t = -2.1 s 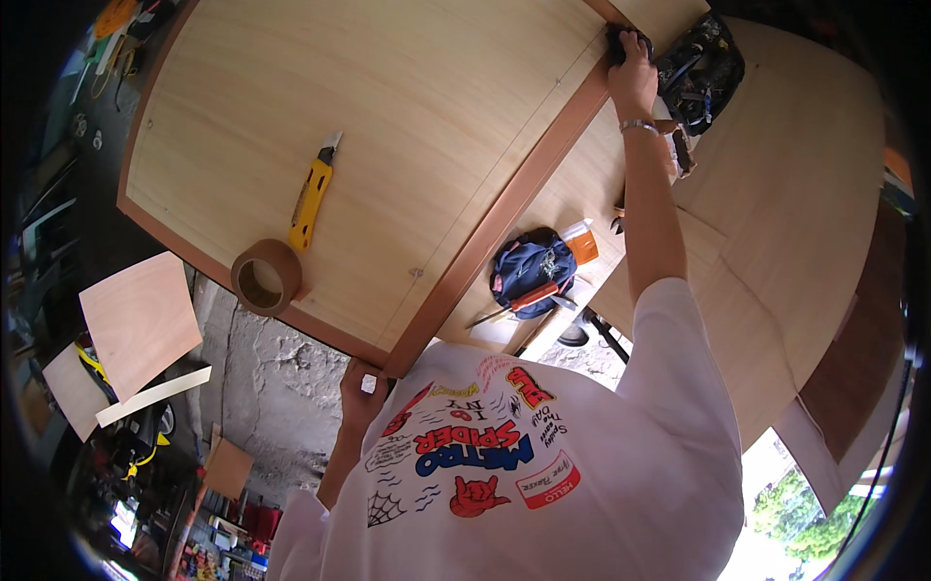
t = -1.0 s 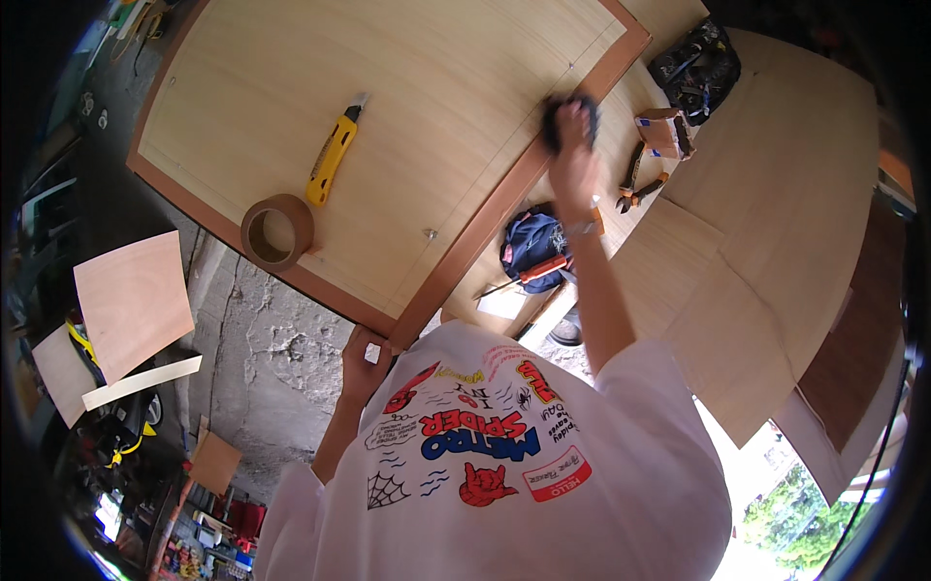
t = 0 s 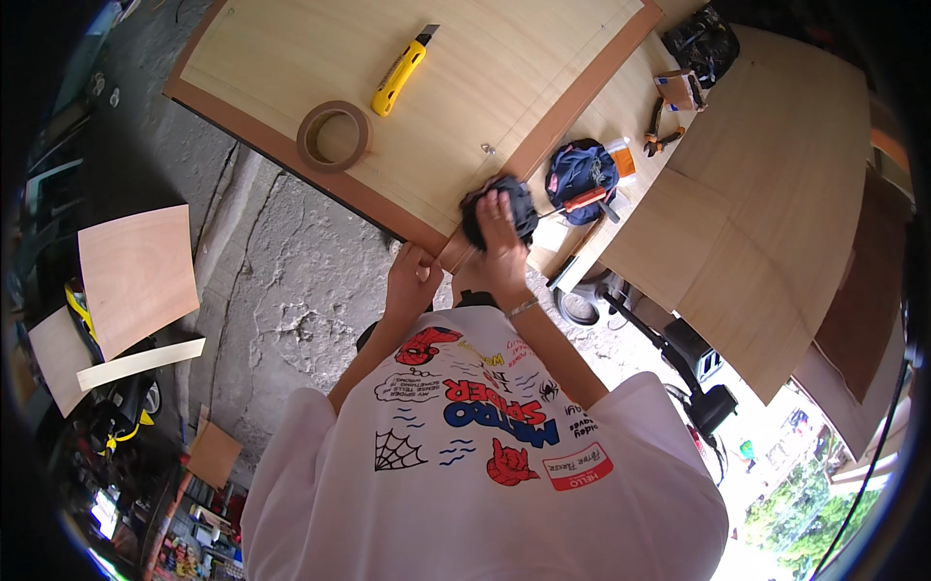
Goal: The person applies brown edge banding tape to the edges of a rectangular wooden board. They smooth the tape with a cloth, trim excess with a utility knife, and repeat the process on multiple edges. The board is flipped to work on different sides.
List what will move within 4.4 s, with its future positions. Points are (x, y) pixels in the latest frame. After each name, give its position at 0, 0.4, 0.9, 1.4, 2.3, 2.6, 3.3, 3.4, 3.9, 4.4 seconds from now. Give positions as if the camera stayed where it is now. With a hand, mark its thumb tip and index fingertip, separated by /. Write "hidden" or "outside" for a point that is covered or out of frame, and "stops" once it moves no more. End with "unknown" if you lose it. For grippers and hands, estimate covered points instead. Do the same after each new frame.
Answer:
dark cloth: (498, 212) (525, 165) (536, 143) (517, 188) stops
yellow utility knife: (402, 74) (402, 74) (402, 74) (402, 74) (402, 74) (401, 78) (494, 254) (488, 263) stops
left hand: (436, 264)/(428, 264) (439, 261)/(431, 262) (441, 257)/(434, 258) (465, 243)/(429, 237) (443, 271)/(431, 255) (441, 269)/(431, 256) (445, 260)/(439, 255) stops
right hand: (494, 239)/(481, 201) (523, 196)/(508, 159) (540, 161)/(530, 126) (482, 225)/(488, 223) (457, 227)/(462, 222) (402, 81)/(410, 53) (495, 276)/(492, 250) (487, 283)/(485, 255) stops

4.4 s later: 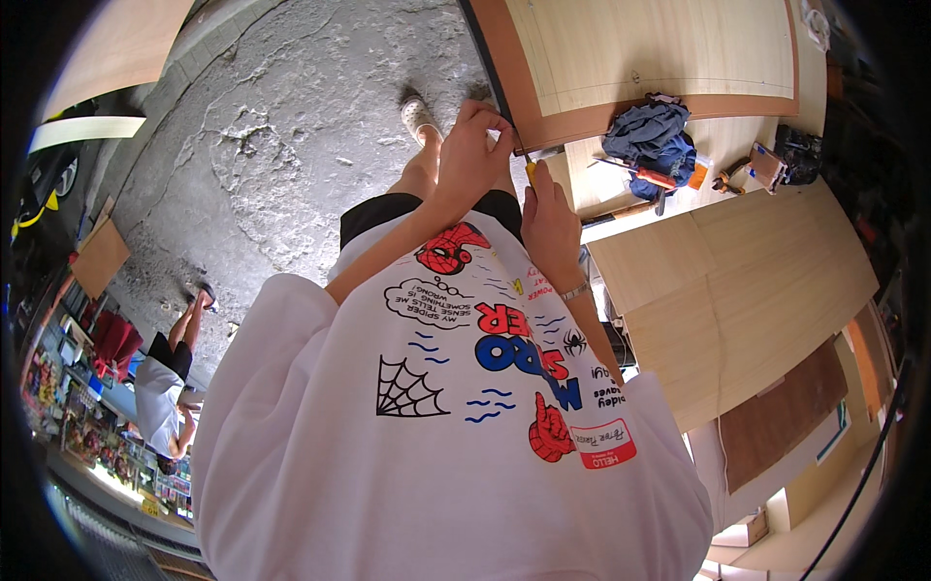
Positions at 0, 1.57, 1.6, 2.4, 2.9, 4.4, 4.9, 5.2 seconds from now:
yellow utility knife: (531, 171) (626, 46) (628, 43) (612, 31) (612, 31) outside (767, 189) (762, 187)
left hand: (507, 134)/(502, 129) (504, 136)/(487, 111) (503, 136)/(483, 108) (499, 117)/(487, 103) (512, 135)/(491, 108) outside (775, 66)/(781, 64) (767, 98)/(772, 97)
right hand: (526, 192)/(540, 164) (618, 49)/(668, 35) (617, 37)/(676, 22) (529, 136)/(521, 152) (570, 158)/(576, 159) outside (758, 177)/(770, 180) (752, 175)/(762, 180)

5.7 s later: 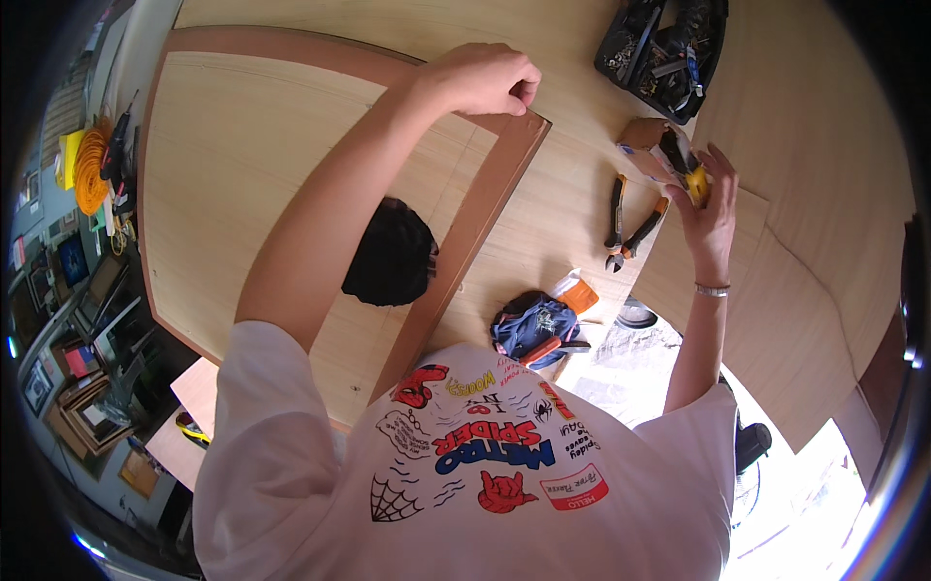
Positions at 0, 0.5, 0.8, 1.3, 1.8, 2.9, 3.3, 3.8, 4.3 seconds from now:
yellow utility knife: (695, 182) (605, 167) (594, 157) (571, 138) (566, 134) (595, 203) (570, 222) stops
left hand: (516, 108)/(515, 100) (522, 109)/(517, 101) (518, 107)/(513, 100) (510, 97)/(515, 100) (511, 98)/(515, 101) (519, 113)/(499, 92) (488, 50)/(470, 36) (403, 356)/(397, 348) (430, 386)/(406, 359)
right hand: (678, 179)/(703, 156) (611, 179)/(616, 156) (595, 170)/(603, 152) (573, 154)/(587, 143) (572, 153)/(584, 140) (586, 222)/(604, 204) (570, 142)/(573, 127) (526, 98)/(526, 92) (469, 220)/(477, 177)

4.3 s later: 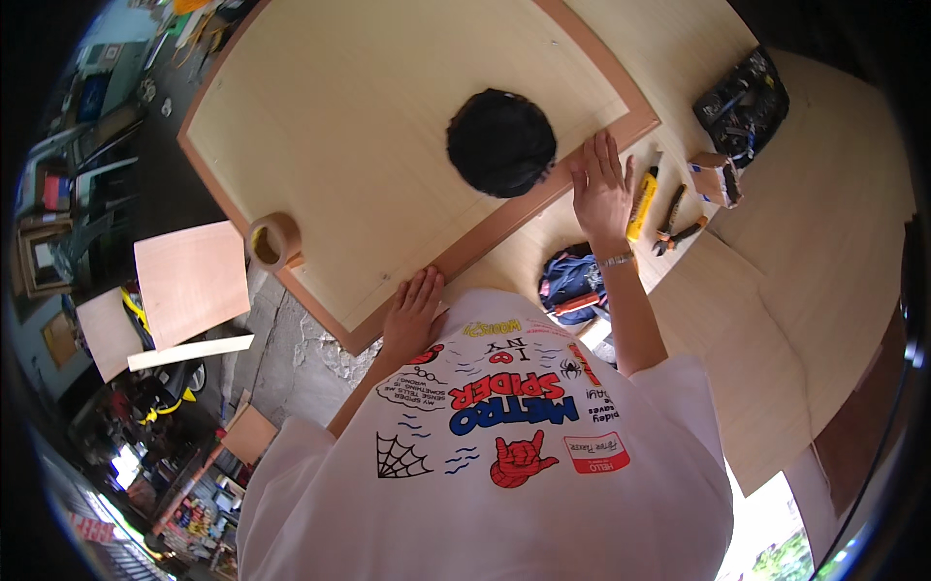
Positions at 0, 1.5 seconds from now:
dark cloth: (500, 142) (603, 142)
left hand: (444, 316)/(436, 276) (365, 333)/(362, 323)
right hand: (571, 163)/(592, 135) (597, 159)/(605, 133)

